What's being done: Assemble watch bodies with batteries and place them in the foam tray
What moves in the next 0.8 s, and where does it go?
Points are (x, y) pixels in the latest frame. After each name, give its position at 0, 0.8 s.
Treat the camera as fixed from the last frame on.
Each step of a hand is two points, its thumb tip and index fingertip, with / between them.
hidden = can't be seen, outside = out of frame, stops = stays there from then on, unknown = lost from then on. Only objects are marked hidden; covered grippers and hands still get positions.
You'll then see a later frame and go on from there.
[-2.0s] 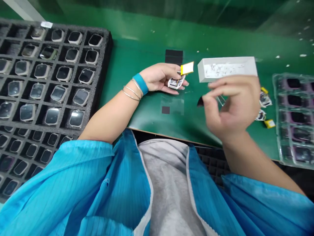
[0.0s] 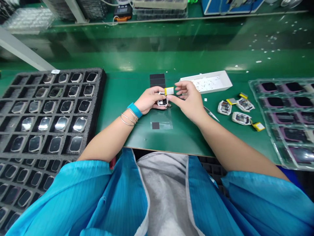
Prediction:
right hand: (166, 97)/(172, 87) (167, 94)/(162, 94)

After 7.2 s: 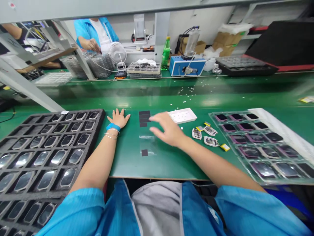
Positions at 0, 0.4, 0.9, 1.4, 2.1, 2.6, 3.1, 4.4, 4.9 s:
right hand: (148, 136)/(143, 126) (146, 145)/(142, 138) stops

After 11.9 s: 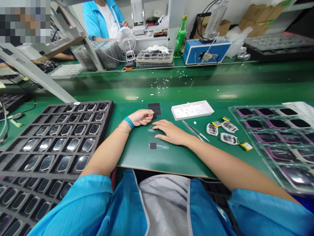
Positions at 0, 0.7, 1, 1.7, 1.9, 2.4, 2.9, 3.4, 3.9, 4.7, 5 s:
left hand: (155, 113)/(148, 114) (155, 110)/(147, 115) (157, 109)/(150, 115) (159, 111)/(149, 114) (161, 114)/(151, 117) (161, 116)/(152, 118) (160, 116)/(151, 118) (163, 118)/(154, 119) (164, 124)/(156, 120) (166, 123)/(165, 117) (166, 124)/(166, 115)
right hand: (154, 136)/(151, 130) (154, 136)/(151, 130) (154, 136)/(152, 130) (153, 136)/(150, 129) (153, 136)/(150, 128) (151, 135)/(150, 128) (152, 129)/(152, 125) (153, 124)/(153, 121) (158, 123)/(157, 123) (164, 118)/(164, 119) (168, 117)/(168, 119)

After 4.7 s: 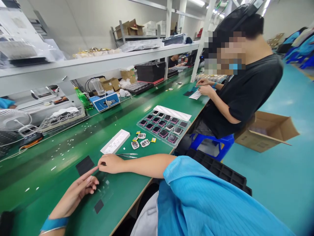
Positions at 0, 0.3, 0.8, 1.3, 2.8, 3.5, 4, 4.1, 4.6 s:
left hand: (94, 176)/(99, 167) (95, 176)/(99, 164) (90, 178)/(98, 168) (82, 173)/(88, 165) (80, 180)/(94, 164) (78, 180)/(93, 163) (74, 179)/(90, 163) (76, 180)/(93, 163) (75, 180)/(93, 163)

